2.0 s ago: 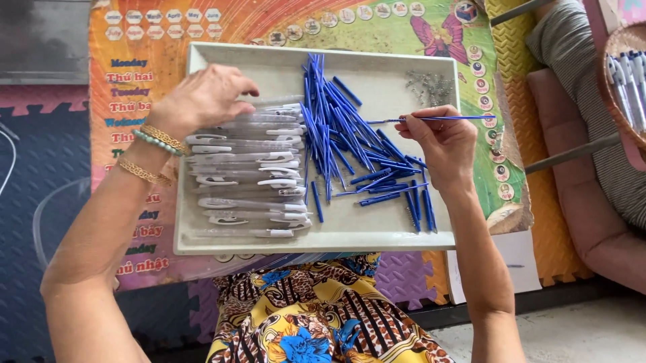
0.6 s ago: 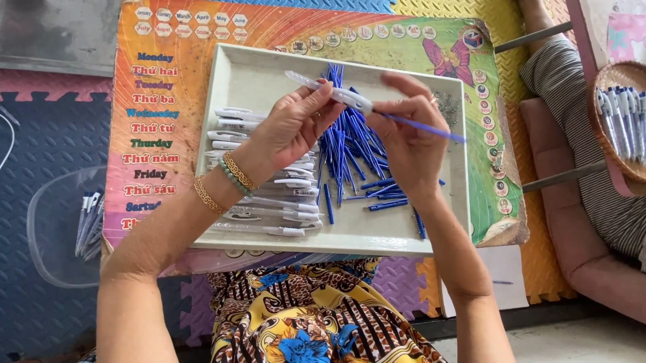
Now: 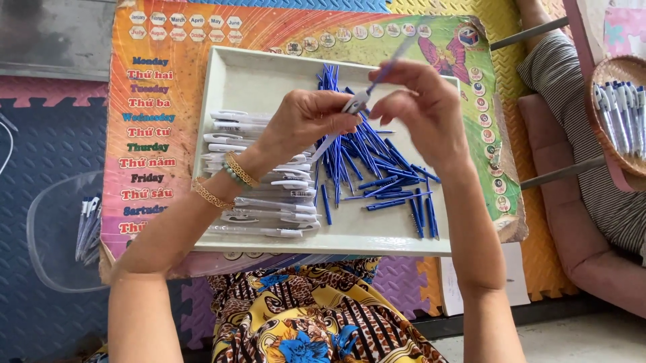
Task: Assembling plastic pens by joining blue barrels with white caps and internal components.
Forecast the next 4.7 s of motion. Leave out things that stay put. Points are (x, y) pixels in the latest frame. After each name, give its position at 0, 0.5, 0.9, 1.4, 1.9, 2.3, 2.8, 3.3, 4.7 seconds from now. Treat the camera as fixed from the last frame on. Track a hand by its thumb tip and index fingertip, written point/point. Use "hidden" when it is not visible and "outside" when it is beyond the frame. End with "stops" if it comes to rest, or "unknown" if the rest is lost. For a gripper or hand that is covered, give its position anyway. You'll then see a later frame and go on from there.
clear pen barrel with white clip: (338, 129) (340, 130) (343, 114) (347, 126) (342, 119) (343, 122) (340, 124) (344, 122) (345, 112)
short blue pen plunger: hidden hidden (399, 106) (409, 103) (400, 107) (412, 101) (396, 107) (400, 107) (379, 103)
left hand: (352, 126)/(361, 105) (350, 124)/(359, 102) (349, 117)/(361, 91) (356, 132)/(369, 106) (352, 127)/(364, 98) (352, 130)/(365, 102) (349, 134)/(362, 105) (350, 132)/(358, 111) (351, 125)/(358, 102)
right hand: (386, 94)/(384, 70) (372, 110)/(370, 99) (394, 117)/(396, 88) (415, 108)/(426, 79) (393, 118)/(395, 101) (415, 102)/(434, 84) (398, 108)/(414, 93) (409, 104)/(406, 93) (384, 112)/(382, 95)

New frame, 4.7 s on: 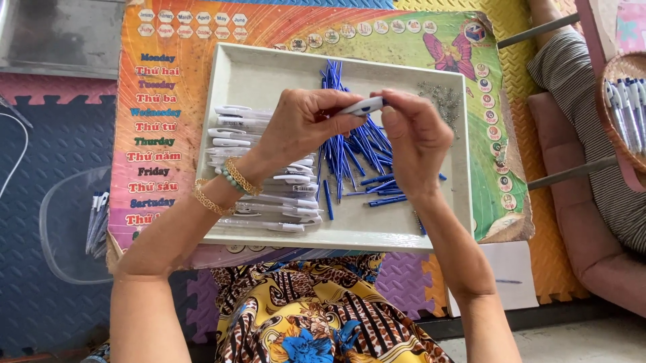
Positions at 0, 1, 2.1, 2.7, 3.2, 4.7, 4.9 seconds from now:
clear pen barrel with white clip: (351, 110) (354, 112) (68, 189) hidden hidden hidden hidden
short blue pen plunger: (386, 101) hidden (74, 178) hidden hidden hidden hidden
thin blue ink refill: hidden hidden hidden hidden (428, 96) (435, 123) (435, 124)
left hand: (357, 122)/(364, 99) (362, 123)/(368, 101) (74, 195)/(59, 184) (76, 184)/(58, 167) (143, 111)/(131, 86) (351, 123)/(356, 110) (352, 126)/(357, 112)
right hand: (390, 110)/(388, 92) (390, 101)/(387, 99) (349, 161)/(359, 167) (370, 169)/(366, 158) (433, 114)/(437, 113) (417, 122)/(423, 119) (414, 122)/(419, 120)

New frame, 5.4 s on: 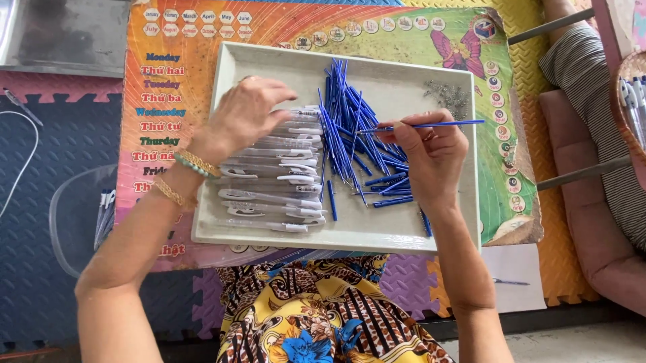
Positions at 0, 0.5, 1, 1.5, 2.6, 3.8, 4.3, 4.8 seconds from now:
thin blue ink refill: (421, 126) (413, 128) (412, 148) (415, 149) hidden hidden hidden hidden
clear pen barrel with white clip: (267, 111) (268, 109) (290, 66) (320, 90) (342, 116) (359, 127) stops
short blue pen plunger: hidden hidden hidden hidden (398, 144) (433, 104) (424, 107) (418, 111)
left hand: (294, 116)/(297, 102) (275, 117)/(280, 107) (284, 58)/(276, 32) (304, 78)/(303, 65) (347, 128)/(358, 107) (371, 137)/(382, 128) (361, 132)/(380, 107) (364, 137)/(381, 114)
right hand: (397, 126)/(401, 125) (391, 128)/(393, 125) (379, 146)/(394, 140) (377, 143)/(394, 138) (401, 153)/(403, 137) (456, 99)/(456, 89) (443, 105)/(445, 84) (428, 108)/(424, 92)

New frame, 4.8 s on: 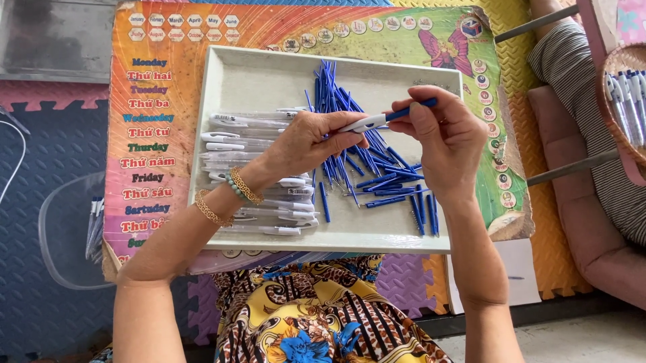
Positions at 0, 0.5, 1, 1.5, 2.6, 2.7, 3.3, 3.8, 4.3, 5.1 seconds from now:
clear pen barrel with white clip: (351, 127) (354, 128) (359, 122) (361, 111) (351, 128) (340, 126) (91, 195) hidden hidden hidden
short blue pen plunger: (410, 109) (406, 112) (395, 109) (401, 96) (384, 112) (374, 111) (95, 178) hidden hidden hidden
thin blue ink refill: hidden hidden hidden hidden hidden hidden hidden (414, 148) (424, 168) (400, 171)
left hand: (356, 136)/(373, 113) (358, 137)/(375, 114) (359, 132)/(375, 110) (362, 119)/(377, 105) (350, 141)/(367, 118) (338, 142)/(354, 122) (95, 201)/(83, 188) (290, 166)/(290, 165) (345, 167)/(342, 164) (350, 166)/(353, 156)
right hand: (420, 106)/(415, 89) (406, 109)/(404, 99) (393, 122)/(399, 93) (379, 135)/(380, 104) (386, 127)/(380, 107) (379, 123)/(369, 102) (360, 127)/(355, 108) (402, 155)/(402, 150) (414, 168)/(411, 164) (386, 169)/(384, 166)

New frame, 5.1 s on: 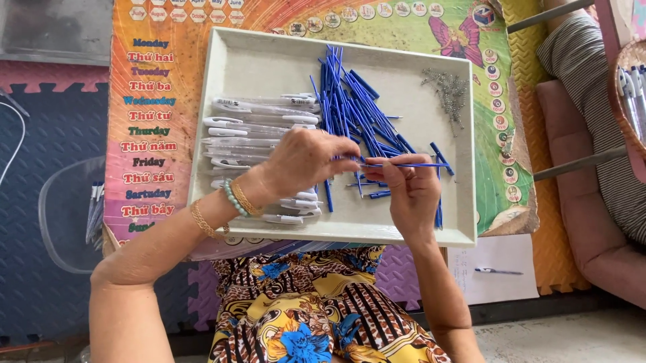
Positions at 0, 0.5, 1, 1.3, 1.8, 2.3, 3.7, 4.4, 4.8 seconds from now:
thin blue ink refill: (406, 165) (435, 159) (438, 139) (437, 132) (434, 124) hidden hidden hidden hidden
clear pen barrel with white clip: (271, 99) (271, 99) (303, 112) (328, 125) (352, 133) (357, 117) (339, 110) (342, 110) (351, 107)
short blue pen plunger: hidden hidden hidden hidden hidden hidden (423, 77) (410, 88) (409, 91)
small metal spring: (363, 164) (385, 159) (379, 135) (376, 128) hidden hidden hidden hidden hidden
left hand: (354, 160)/(357, 149) (283, 108)/(284, 95) (310, 112)/(315, 105) (334, 129)/(346, 121) (350, 137)/(369, 126) (348, 125)/(369, 104) (345, 123)/(362, 97) (349, 123)/(366, 90) (353, 120)/(367, 93)
right hand: (391, 164)/(390, 161) (424, 159)/(426, 154) (425, 139)/(428, 136) (422, 129)/(426, 125) (400, 127)/(403, 125) (444, 95)/(444, 86) (419, 84)/(425, 75) (422, 78)/(417, 68) (405, 86)/(402, 77)

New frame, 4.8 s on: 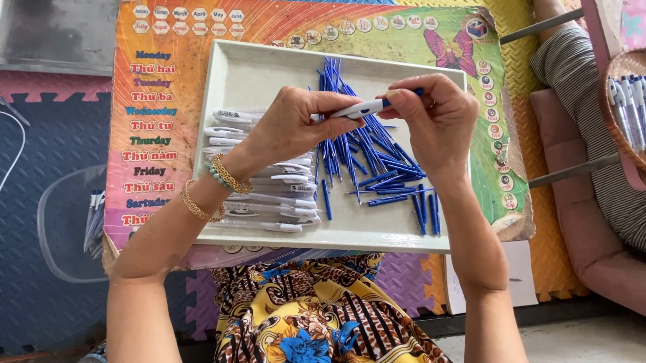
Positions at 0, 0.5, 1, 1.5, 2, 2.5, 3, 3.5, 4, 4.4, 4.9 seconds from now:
clear pen barrel with white clip: (346, 113) (345, 103) (156, 54) (90, 215) hidden hidden hidden hidden hidden hidden hidden
short blue pen plunger: (402, 98) (390, 87) (168, 30) (91, 199) hidden hidden hidden hidden hidden hidden hidden
thin blue ink refill: hidden hidden hidden hidden hidden (396, 151) (419, 148) (432, 155) (421, 156) (415, 151) (409, 138)
left hand: (349, 126)/(362, 100) (355, 123)/(362, 104) (150, 78)/(149, 51) (101, 219)/(96, 208) (109, 136)/(107, 120) (351, 168)/(350, 171) (361, 160)/(355, 161) (362, 159)/(369, 156) (364, 161)/(373, 156) (277, 111)/(275, 100) (284, 105)/(278, 96)
right hand: (398, 93)/(396, 84) (390, 102)/(396, 73) (372, 124)/(371, 112) (355, 168)/(352, 150) (387, 164)/(389, 156) (394, 170)/(389, 161) (406, 158)/(405, 150) (426, 154)/(430, 148) (407, 155)/(412, 151) (407, 153)/(411, 148) (397, 143)/(405, 136)

